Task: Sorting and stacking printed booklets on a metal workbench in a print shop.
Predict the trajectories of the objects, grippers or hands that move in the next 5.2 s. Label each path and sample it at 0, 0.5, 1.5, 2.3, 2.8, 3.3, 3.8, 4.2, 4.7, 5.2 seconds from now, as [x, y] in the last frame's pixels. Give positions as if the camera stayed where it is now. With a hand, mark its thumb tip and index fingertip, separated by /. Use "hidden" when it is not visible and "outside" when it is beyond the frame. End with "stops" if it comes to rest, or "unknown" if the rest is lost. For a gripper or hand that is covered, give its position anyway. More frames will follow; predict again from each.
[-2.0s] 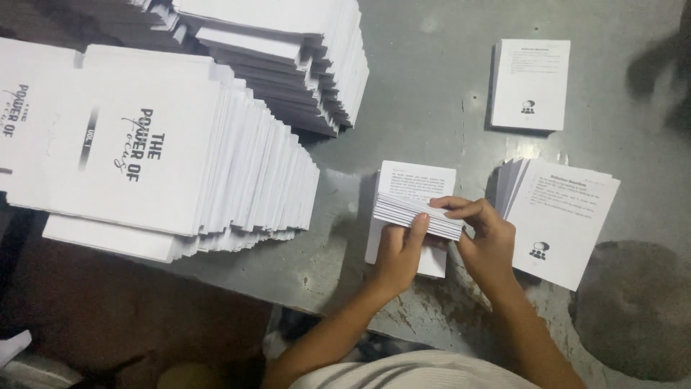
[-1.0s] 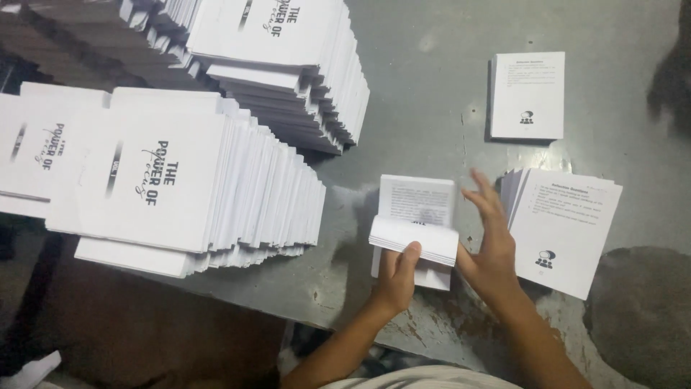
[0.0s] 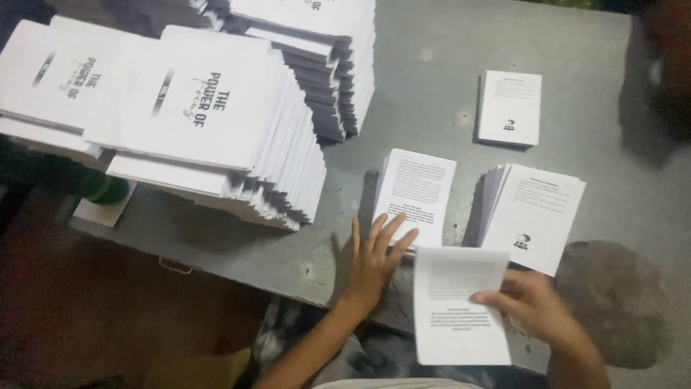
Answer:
thick stack of printed text pages: [415, 201] [416, 151] stops
booklet section with title cover and text back: [462, 306] [410, 283] [412, 277] [412, 277] [412, 277] [412, 277] [412, 277] [412, 277] [411, 283] [388, 305]
booklet section with questions and people icon: [534, 218] [534, 218] [544, 187] [540, 196] [542, 201] [536, 211] [533, 241] [533, 221] [543, 231] [459, 316]
left hand: [394, 248]/[415, 231] [403, 208]/[416, 171] [553, 219]/[561, 228] [550, 225]/[559, 228] [541, 213]/[562, 221] [525, 207]/[549, 225] [512, 250]/[512, 263] [517, 205]/[553, 224] [418, 318]/[428, 290] [339, 323]/[341, 333]
right hand: [482, 301]/[476, 291] [436, 287]/[439, 265] [573, 204]/[589, 183] [579, 228]/[586, 199] [585, 240]/[584, 211] [577, 247]/[577, 214] [572, 238]/[577, 219] [562, 244]/[553, 223] [554, 237]/[553, 212] [474, 313]/[472, 290]

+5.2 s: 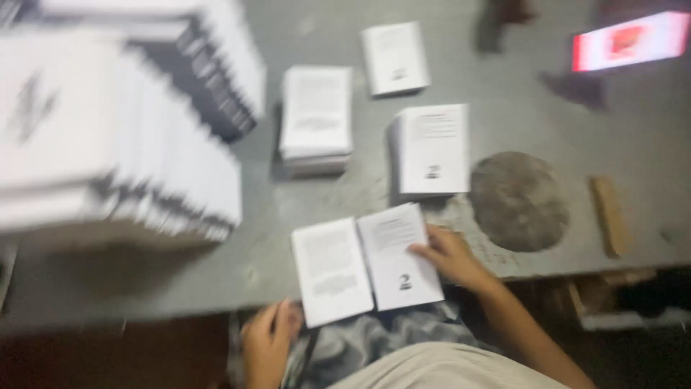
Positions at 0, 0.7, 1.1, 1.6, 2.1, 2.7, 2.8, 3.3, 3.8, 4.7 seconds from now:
booklet section with title cover and text back: [333, 271] [317, 258] [327, 254] [329, 255] [329, 254] [329, 253] [329, 253] [325, 255] [333, 255] [388, 267]
left hand: [290, 306]/[296, 315] [298, 280]/[293, 275] [311, 277]/[306, 272] [318, 274]/[310, 278] unknown
right hand: [410, 249]/[404, 230] [412, 249]/[409, 221] [419, 249]/[413, 221] [420, 250]/[415, 222] [416, 251]/[414, 222] [416, 251]/[413, 222] [416, 251]/[414, 221] [414, 255]/[410, 226] [418, 252]/[415, 225] [406, 281]/[404, 242]

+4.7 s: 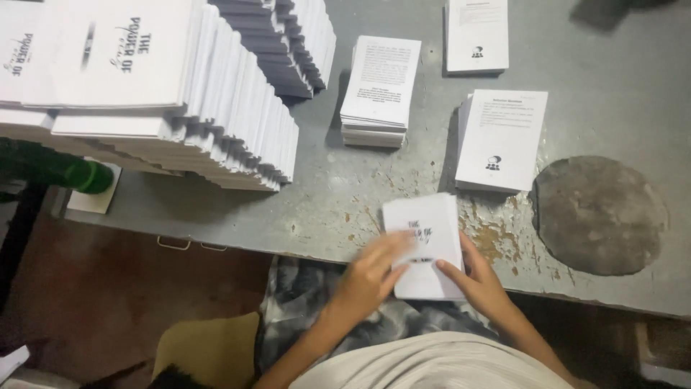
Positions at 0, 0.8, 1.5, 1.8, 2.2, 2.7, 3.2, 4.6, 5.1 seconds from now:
booklet section with title cover and text back: [423, 246] [383, 240] [387, 240] [399, 237] [365, 233] [284, 303] [247, 280] outside outside
left hand: [410, 272]/[411, 241] [359, 244]/[346, 238] [351, 239]/[343, 238] [353, 244]/[347, 236] [320, 248]/[314, 239] [249, 308]/[247, 296] [216, 308]/[207, 278] outside outside
right hand: [438, 264]/[447, 226] [410, 244]/[409, 230] [412, 240]/[409, 220] [421, 232]/[414, 211] [394, 231]/[395, 202] [303, 297]/[293, 285] [263, 280]/[256, 257] [350, 233]/[347, 242] unknown

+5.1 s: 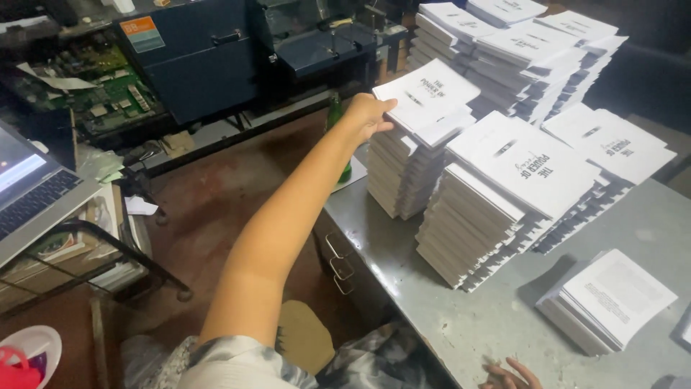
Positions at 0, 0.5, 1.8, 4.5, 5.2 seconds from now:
left hand: [396, 101]/[384, 101] [393, 111]/[385, 106] [392, 113]/[375, 101] outside/[586, 387] [560, 309]/[550, 282]

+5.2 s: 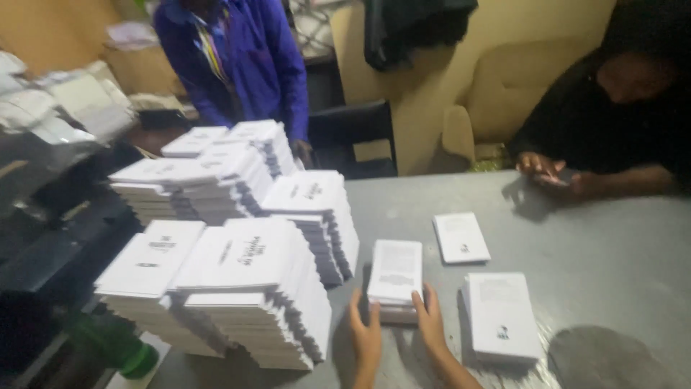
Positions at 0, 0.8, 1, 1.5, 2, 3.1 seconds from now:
thick stack of printed text pages: [395, 279] [395, 329] [397, 350] [391, 347] stops
booklet section of printed text pages: hidden hidden hidden [394, 347] [396, 348] [409, 345]
left hand: [373, 303]/[357, 290] [371, 354]/[366, 337] [363, 374]/[349, 351] [394, 338]/[413, 348] [400, 342]/[397, 333] [393, 361]/[411, 375]
right hand: [415, 294]/[423, 282] [407, 359]/[424, 336] [423, 362]/[446, 332] [410, 341]/[412, 311] [414, 349]/[412, 344] [434, 343]/[428, 335]

